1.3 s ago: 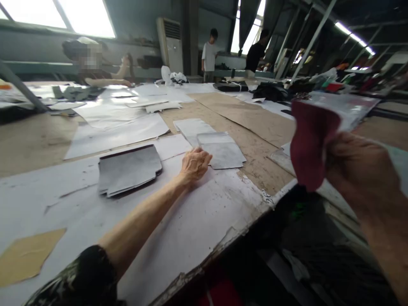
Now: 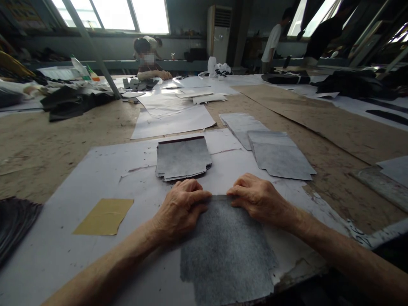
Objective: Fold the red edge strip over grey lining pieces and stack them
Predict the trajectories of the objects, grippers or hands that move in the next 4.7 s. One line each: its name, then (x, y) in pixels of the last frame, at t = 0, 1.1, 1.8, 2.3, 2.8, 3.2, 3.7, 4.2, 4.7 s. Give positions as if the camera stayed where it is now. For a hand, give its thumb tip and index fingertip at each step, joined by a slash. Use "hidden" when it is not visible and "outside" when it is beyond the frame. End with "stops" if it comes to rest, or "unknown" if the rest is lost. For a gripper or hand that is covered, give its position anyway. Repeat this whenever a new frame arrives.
grey lining piece with red backing: (226, 249) (226, 248) (227, 247) (227, 241) (225, 245) (221, 245) (220, 248) (219, 241) (219, 242)
left hand: (203, 204)/(213, 198) (202, 204)/(214, 205) (202, 204)/(215, 206) (201, 203)/(216, 205) (202, 204)/(214, 206) (193, 203)/(207, 198) (184, 208)/(200, 202) (181, 207)/(197, 202) (175, 232)/(180, 233)
right hand: (234, 199)/(228, 197) (240, 206)/(228, 203) (244, 199)/(236, 202) (253, 198)/(246, 195) (235, 202)/(222, 204) (224, 209)/(215, 210) (222, 210)/(209, 207) (206, 211)/(200, 213) (208, 210)/(188, 202)

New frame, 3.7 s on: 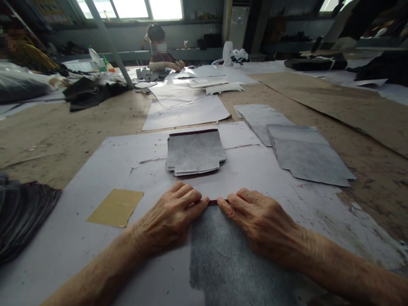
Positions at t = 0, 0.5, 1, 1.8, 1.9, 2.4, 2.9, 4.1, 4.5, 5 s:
grey lining piece with red backing: (235, 257) (232, 248) (231, 250) (239, 258) (242, 255) (259, 251) (266, 248) (264, 244) (261, 249) (254, 261)
left hand: (195, 207)/(212, 202) (191, 205)/(209, 202) (184, 233)/(190, 233) (190, 216)/(196, 222) (192, 206)/(193, 210) (253, 203)/(263, 194) (261, 209)/(272, 191) (251, 213)/(275, 200) (257, 209)/(256, 192) (261, 213)/(254, 208)
right hand: (237, 213)/(221, 208) (219, 212)/(212, 214) (221, 211)/(199, 200) (264, 196)/(244, 193) (284, 207)/(266, 205) (292, 229)/(271, 216) (292, 229)/(271, 216) (289, 226)/(270, 213) (304, 219)/(285, 213) (279, 204)/(275, 210)

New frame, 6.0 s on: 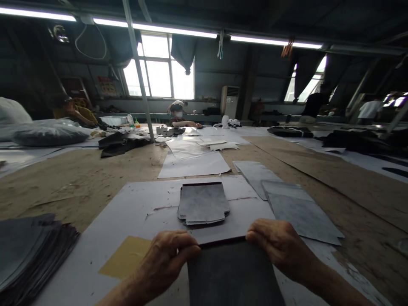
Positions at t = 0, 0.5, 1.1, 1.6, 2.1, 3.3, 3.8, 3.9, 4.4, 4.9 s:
grey lining piece with red backing: (231, 279) (223, 262) (205, 200) stops
grey lining piece with red backing: (298, 210) (298, 210) (298, 210) (298, 210) (296, 206) (320, 204) outside outside outside outside
left hand: (199, 245)/(194, 262) (190, 233)/(190, 244) (185, 199)/(183, 206) (183, 202)/(182, 206) (208, 222)/(200, 218) (277, 206)/(278, 204) (277, 207)/(277, 197) (277, 209)/(273, 203) (213, 269)/(211, 254) (205, 260)/(216, 256)
right hand: (245, 232)/(258, 250) (245, 247)/(238, 246) (222, 192)/(224, 198) (219, 195)/(224, 193) (292, 210)/(290, 212) (329, 187)/(323, 192) unknown

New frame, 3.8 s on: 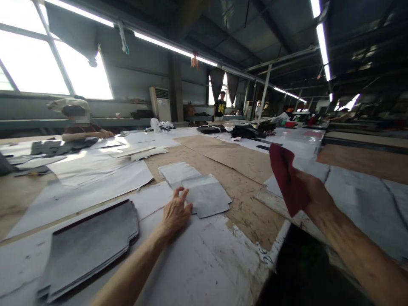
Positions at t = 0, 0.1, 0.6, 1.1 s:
grey lining piece with red backing: (254, 200) (266, 206) outside outside
left hand: (190, 202)/(191, 192) (187, 206)/(187, 200) outside outside

